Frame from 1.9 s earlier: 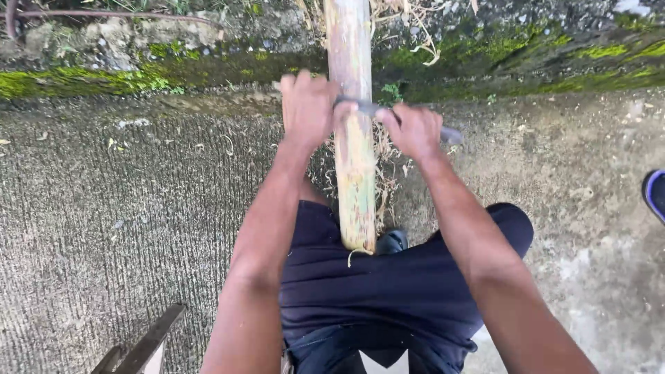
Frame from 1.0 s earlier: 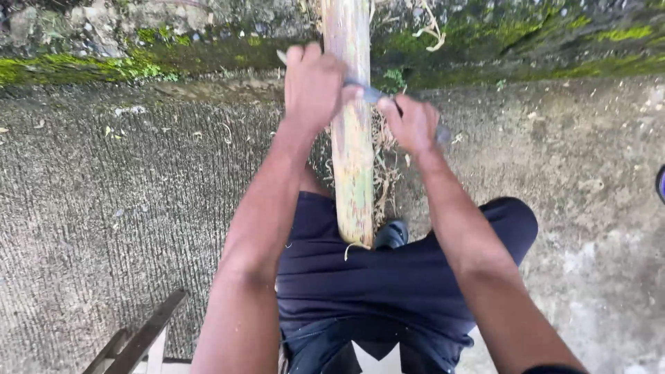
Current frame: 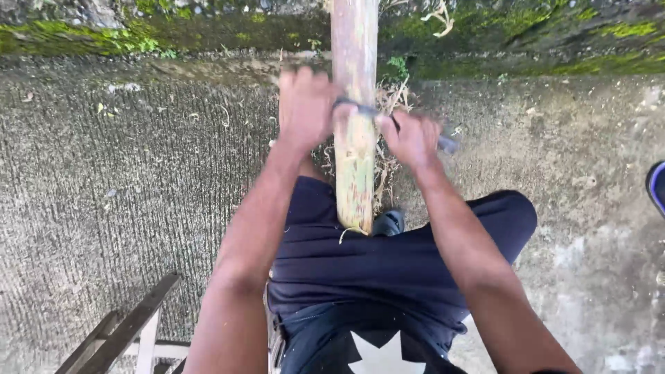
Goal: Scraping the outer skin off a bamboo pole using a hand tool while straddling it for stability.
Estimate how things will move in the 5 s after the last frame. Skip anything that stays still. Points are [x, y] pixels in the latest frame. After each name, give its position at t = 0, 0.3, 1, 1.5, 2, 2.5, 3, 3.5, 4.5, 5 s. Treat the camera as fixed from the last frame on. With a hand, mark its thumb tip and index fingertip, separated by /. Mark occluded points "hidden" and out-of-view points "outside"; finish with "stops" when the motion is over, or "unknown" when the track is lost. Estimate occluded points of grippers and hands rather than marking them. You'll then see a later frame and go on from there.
long steel knife with gray handle: [368, 110] [368, 97] [376, 148] [376, 169] [374, 188] [367, 161] [366, 144] [365, 122] [374, 154] [377, 125]
left hand: [357, 115]/[341, 102] [356, 107]/[346, 97] [365, 145]/[352, 132] [367, 168]/[354, 155] [360, 170]/[351, 159] [357, 159]/[346, 140] [348, 148]/[343, 134] [347, 128]/[333, 117] [357, 152]/[339, 142] [361, 121]/[341, 111]
right hand: [382, 119]/[397, 133] [384, 117]/[398, 130] [387, 152]/[399, 163] [388, 173]/[398, 182] [387, 179]/[398, 188] [381, 163]/[393, 170] [382, 164]/[394, 172] [379, 137]/[394, 150] [380, 158]/[395, 164] [382, 133]/[398, 142]

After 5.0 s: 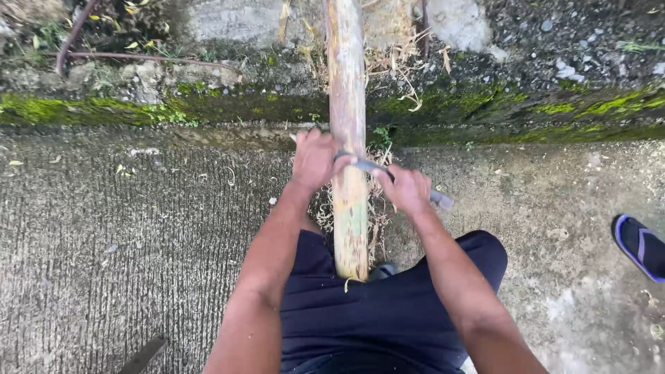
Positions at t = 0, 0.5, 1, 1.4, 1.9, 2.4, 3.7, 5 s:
long steel knife with gray handle: [370, 167] [362, 131] [360, 165] [362, 196] [359, 184] [360, 165] [360, 204] [366, 215]
left hand: [356, 163]/[339, 155] [348, 127]/[328, 119] [345, 167]/[334, 157] [348, 184]/[335, 169] [345, 183]/[335, 171] [347, 163]/[334, 155] [346, 191]/[332, 180] [348, 208]/[332, 199]
right hand: [374, 174]/[388, 183] [365, 137]/[383, 145] [367, 180]/[382, 184] [369, 195]/[385, 205] [367, 198]/[383, 206] [369, 181]/[383, 189] [367, 205]/[382, 214] [370, 215]/[387, 223]

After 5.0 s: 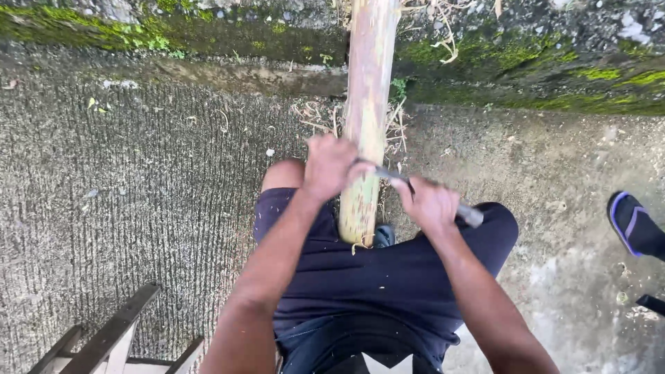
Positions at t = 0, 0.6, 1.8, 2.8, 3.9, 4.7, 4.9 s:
long steel knife with gray handle: [389, 175] [385, 181] [384, 116] [382, 108] [390, 156] [386, 117] [387, 188]
left hand: [371, 166]/[353, 153] [369, 166]/[351, 152] [362, 114]/[340, 106] [362, 104]/[338, 96] [368, 141]/[345, 131] [370, 115]/[349, 105] [372, 174]/[356, 160]
right hand: [392, 175]/[409, 184] [393, 177]/[408, 184] [385, 126]/[405, 136] [385, 114]/[405, 124] [391, 152]/[412, 164] [393, 131]/[410, 142] [392, 189]/[407, 197]

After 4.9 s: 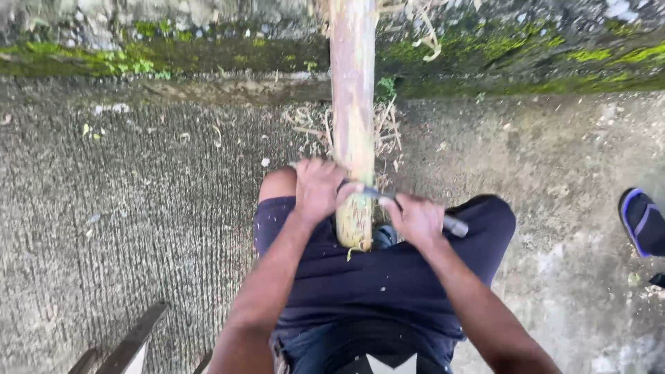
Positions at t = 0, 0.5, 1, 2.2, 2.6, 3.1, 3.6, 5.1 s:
long steel knife with gray handle: [376, 194] [379, 194] [379, 187] [382, 119] [383, 159] [378, 139] [375, 129] [388, 154]
left hand: [360, 181]/[343, 169] [364, 184]/[343, 176] [364, 175]/[348, 164] [371, 123]/[358, 119] [378, 152]/[359, 145] [370, 137]/[353, 136] [370, 127]/[349, 122] [394, 142]/[369, 132]
right hand: [381, 194]/[398, 201] [384, 193]/[402, 202] [386, 186]/[402, 195] [390, 147]/[401, 161] [389, 170]/[400, 179] [388, 156]/[398, 162] [386, 148]/[397, 154] [395, 157]/[402, 164]

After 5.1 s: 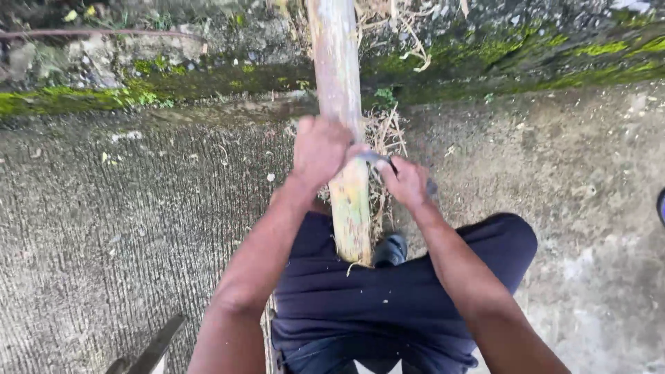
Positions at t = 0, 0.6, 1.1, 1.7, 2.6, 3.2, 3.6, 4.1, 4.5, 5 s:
long steel knife with gray handle: [368, 156] [366, 118] [368, 150] [365, 160] [371, 118] [372, 195] [384, 175] [376, 181] [372, 147] [366, 59]
left hand: [368, 145]/[344, 136] [372, 122]/[347, 119] [370, 137]/[345, 134] [370, 152]/[348, 145] [365, 124]/[346, 117] [364, 193]/[348, 187] [342, 175]/[331, 166] [328, 176]/[319, 174] [324, 138]/[312, 136] [306, 46]/[299, 45]
right hand: [376, 159]/[386, 165] [376, 139]/[385, 146] [381, 151]/[388, 163] [377, 169]/[380, 177] [383, 143]/[393, 148] [381, 202]/[394, 205] [390, 186]/[400, 186] [414, 184]/[420, 180] [412, 147]/[414, 142] [410, 66]/[422, 71]

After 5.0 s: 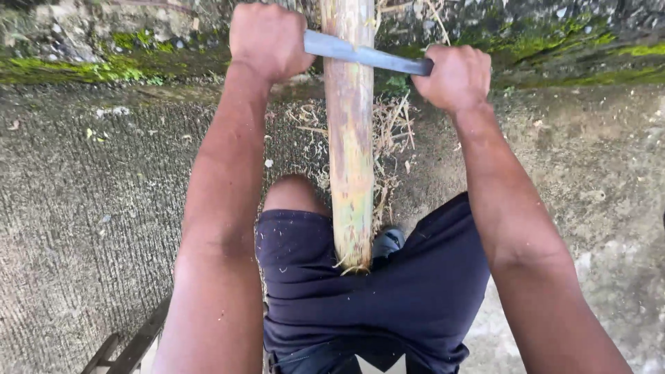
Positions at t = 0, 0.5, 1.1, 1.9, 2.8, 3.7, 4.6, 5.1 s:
long steel knife with gray handle: [369, 56] [370, 60] [373, 111] [371, 130] [380, 152] [377, 34] outside [375, 29]
left hand: [301, 40]/[293, 38] [300, 45]/[289, 47] [316, 96]/[300, 93] [313, 122]/[303, 120] [323, 148]/[311, 153] [307, 28]/[297, 25] outside [291, 25]/[287, 26]
right hand: [418, 65]/[430, 72] [421, 74]/[422, 80] [395, 128]/[426, 123] [392, 142]/[418, 139] [399, 159]/[424, 152] [400, 49]/[440, 54] [406, 5]/[452, 19] [392, 38]/[437, 45]

